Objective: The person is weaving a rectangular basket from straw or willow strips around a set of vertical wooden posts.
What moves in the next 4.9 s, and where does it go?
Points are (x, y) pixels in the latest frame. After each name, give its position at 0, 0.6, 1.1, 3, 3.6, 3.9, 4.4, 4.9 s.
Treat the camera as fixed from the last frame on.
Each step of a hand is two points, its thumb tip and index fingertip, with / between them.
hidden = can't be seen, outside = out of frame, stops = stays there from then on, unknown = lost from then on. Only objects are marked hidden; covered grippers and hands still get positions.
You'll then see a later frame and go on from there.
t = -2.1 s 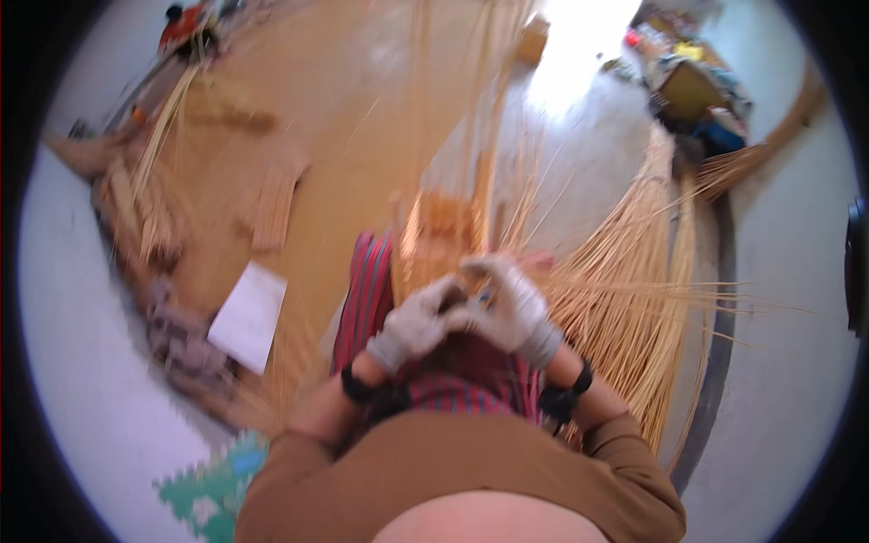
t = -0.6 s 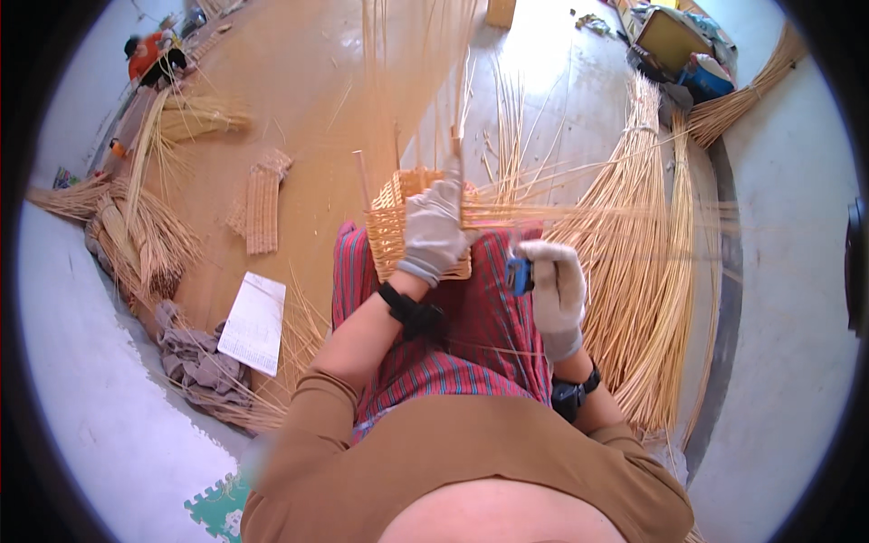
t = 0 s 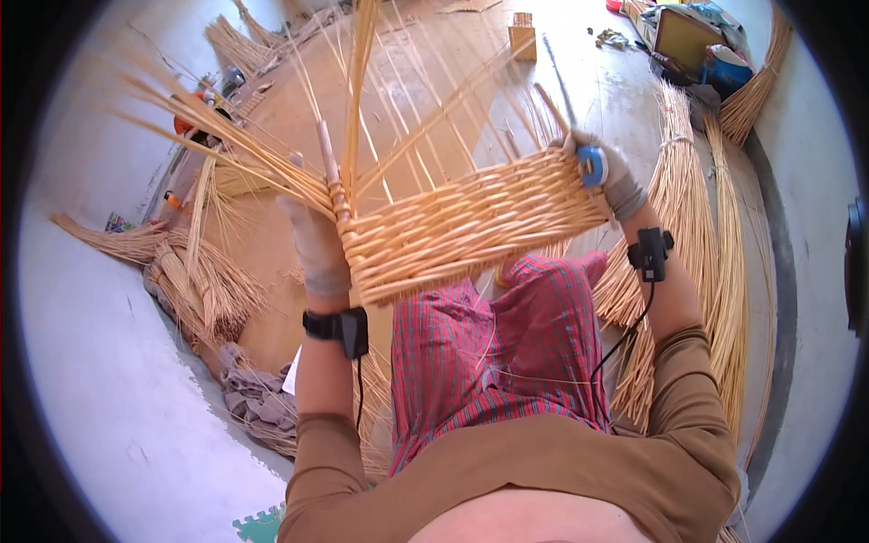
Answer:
rectangular wicker basket with wooden posts: (472, 224) (515, 245) (509, 239) (474, 281) (482, 277) (482, 277) (491, 272) (492, 273)
blue and white tape measure: (591, 166) (598, 218) (584, 216) (549, 375) (549, 375) (549, 375) (549, 375) hidden
left hand: (306, 188)/(303, 163) (415, 194)/(426, 202) (401, 203)/(413, 201) (392, 303)/(393, 288) (383, 338)/(398, 313) (411, 340)/(406, 317) (375, 304)/(387, 298) (442, 289)/(425, 280)
right hand: (577, 132)/(562, 138) (600, 187)/(587, 195) (591, 185)/(578, 192) (557, 264)/(573, 248) (380, 386)/(355, 368) (403, 426)/(403, 405) (505, 260)/(497, 278) (501, 267)/(501, 261)

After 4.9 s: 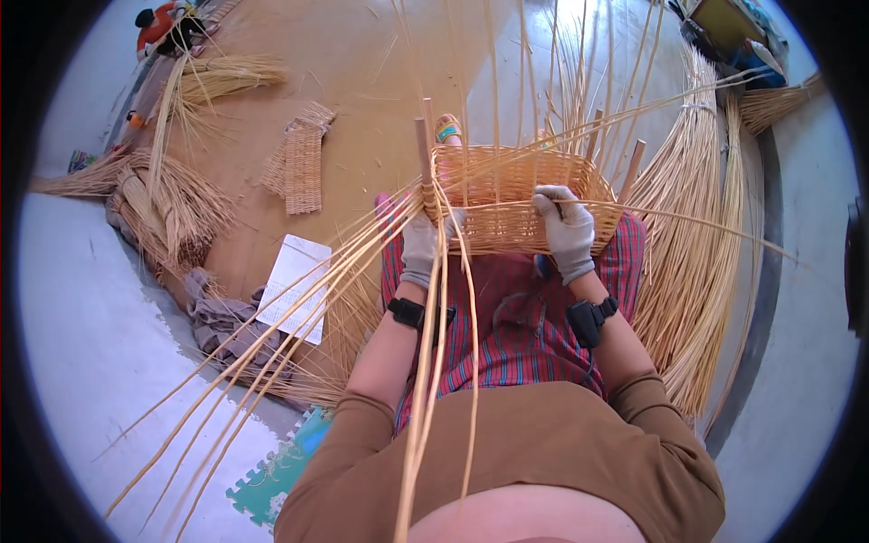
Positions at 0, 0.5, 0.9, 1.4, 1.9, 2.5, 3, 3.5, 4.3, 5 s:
left hand: (463, 213)/(439, 199) (459, 208)/(431, 198) (453, 208)/(430, 168) (430, 204)/(409, 178) (446, 210)/(397, 177) (499, 198)/(497, 206) (514, 185)/(489, 194) (558, 192)/(551, 203) (433, 231)/(415, 211) (420, 252)/(418, 242)
right hand: (536, 197)/(536, 189) (515, 226)/(518, 220) (528, 172)/(524, 174) (434, 132)/(422, 98) (577, 202)/(572, 188) (514, 129)/(521, 88) (552, 217)/(572, 176) (572, 138)/(572, 107) (434, 305)/(428, 295) (535, 176)/(541, 169)

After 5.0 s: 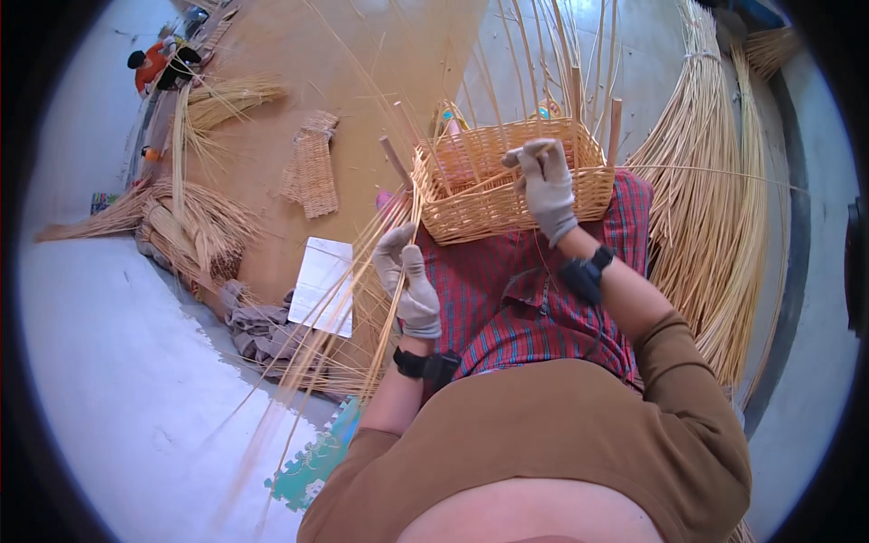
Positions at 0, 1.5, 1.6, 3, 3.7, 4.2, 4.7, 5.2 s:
left hand: (409, 242)/(407, 233) (524, 165)/(513, 180) (525, 166)/(512, 181) (472, 213)/(462, 197) (432, 221)/(421, 180) (450, 193)/(428, 176) (427, 214)/(409, 202) (500, 169)/(496, 177)
right hand: (517, 150)/(522, 142) (543, 109)/(537, 71) (555, 113)/(554, 75) (617, 163)/(621, 148) (452, 303)/(466, 291) (443, 139)/(432, 103) (580, 173)/(578, 169) (524, 96)/(522, 63)

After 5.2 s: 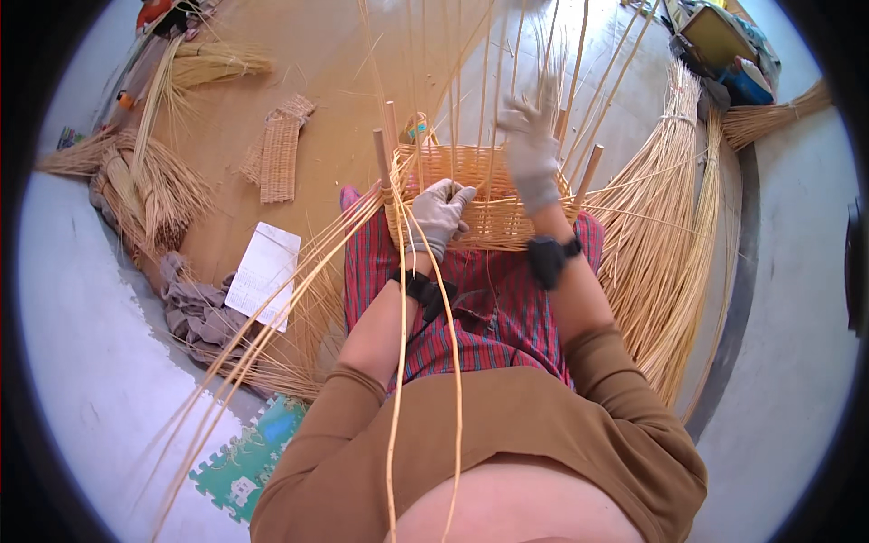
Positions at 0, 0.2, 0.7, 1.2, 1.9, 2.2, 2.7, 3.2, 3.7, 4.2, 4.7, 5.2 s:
left hand: (470, 191)/(463, 198) (491, 217)/(511, 177) (493, 229)/(513, 198) (393, 241)/(389, 202) (401, 233)/(383, 205) (386, 232)/(374, 207) (419, 248)/(408, 222) (444, 224)/(432, 206) (447, 203)/(434, 209) (446, 202)/(430, 205) (416, 202)/(408, 191) (495, 191)/(485, 200)
right hand: (510, 128)/(516, 97) (562, 195)/(564, 183) (571, 220)/(569, 211) (400, 119)/(441, 113) (394, 121)/(387, 131) (383, 91)/(398, 71) (524, 192)/(496, 200) (524, 204)/(521, 204) (518, 201)/(520, 199) (530, 217)/(531, 203) (439, 188)/(440, 182) (543, 181)/(549, 163)

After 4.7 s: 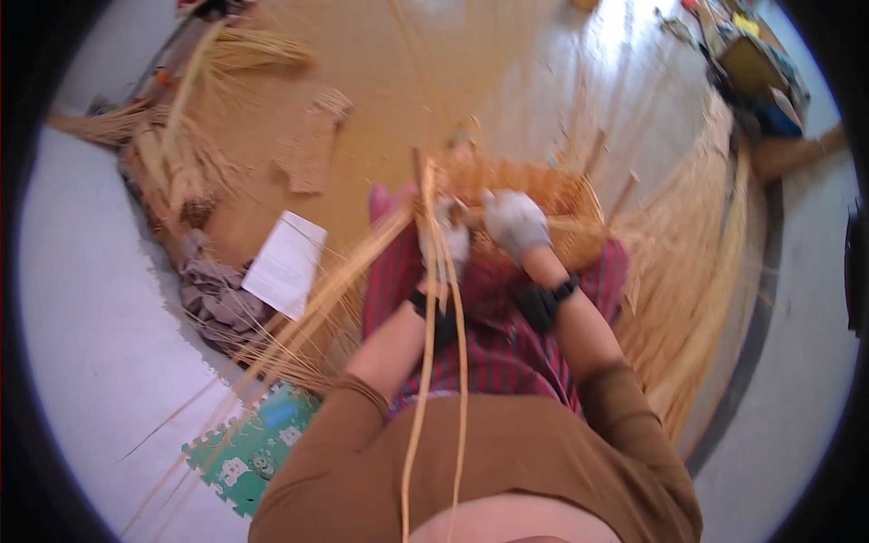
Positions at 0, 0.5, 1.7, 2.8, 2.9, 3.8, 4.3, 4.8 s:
rectangular wicker basket with wooden posts: (519, 214) (513, 227) (504, 227) (510, 224) (502, 225) (519, 224) (519, 224) (515, 219)
left hand: (462, 218)/(457, 205) (539, 218)/(528, 226) (573, 221)/(559, 214) (625, 190)/(623, 174) (623, 227)/(624, 207) (447, 263)/(444, 253) (417, 253)/(416, 241) (449, 240)/(452, 213)
right hand: (486, 207)/(489, 202) (585, 215)/(593, 199) (661, 185)/(668, 167) (588, 219)/(600, 221) (589, 220)/(598, 216) (407, 296)/(401, 274) (397, 285)/(398, 267) (532, 263)/(522, 258)

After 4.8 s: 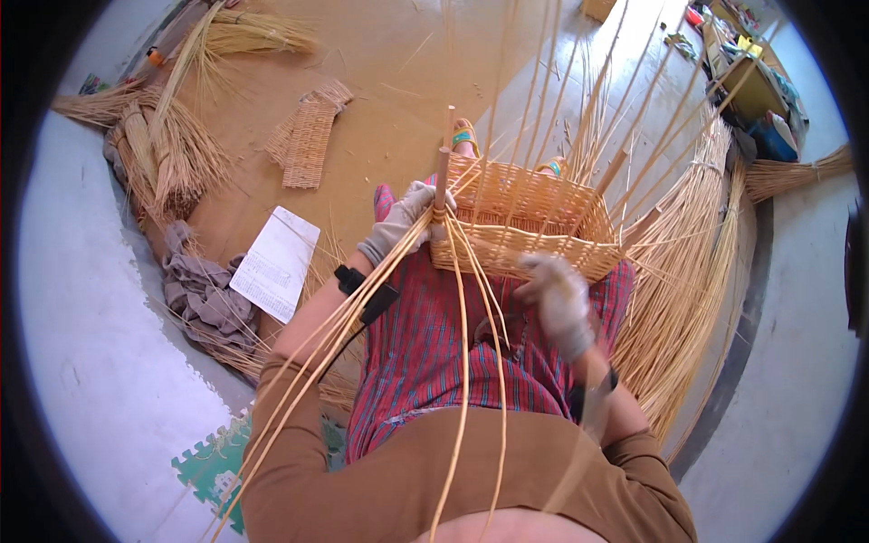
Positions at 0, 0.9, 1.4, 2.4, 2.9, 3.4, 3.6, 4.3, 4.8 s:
left hand: (451, 241)/(453, 212) (462, 216)/(452, 195) (444, 223)/(431, 199) (580, 228)/(570, 233) (524, 240)/(522, 227) (448, 226)/(437, 209) (446, 250)/(445, 235) (467, 244)/(485, 199) (474, 231)/(509, 202)
right hand: (544, 271)/(532, 264) (497, 228)/(510, 194) (540, 258)/(535, 248) (619, 230)/(633, 212) (583, 251)/(597, 231) (417, 305)/(404, 285) (537, 246)/(526, 235) (548, 233)/(541, 225) (562, 192)/(564, 184)

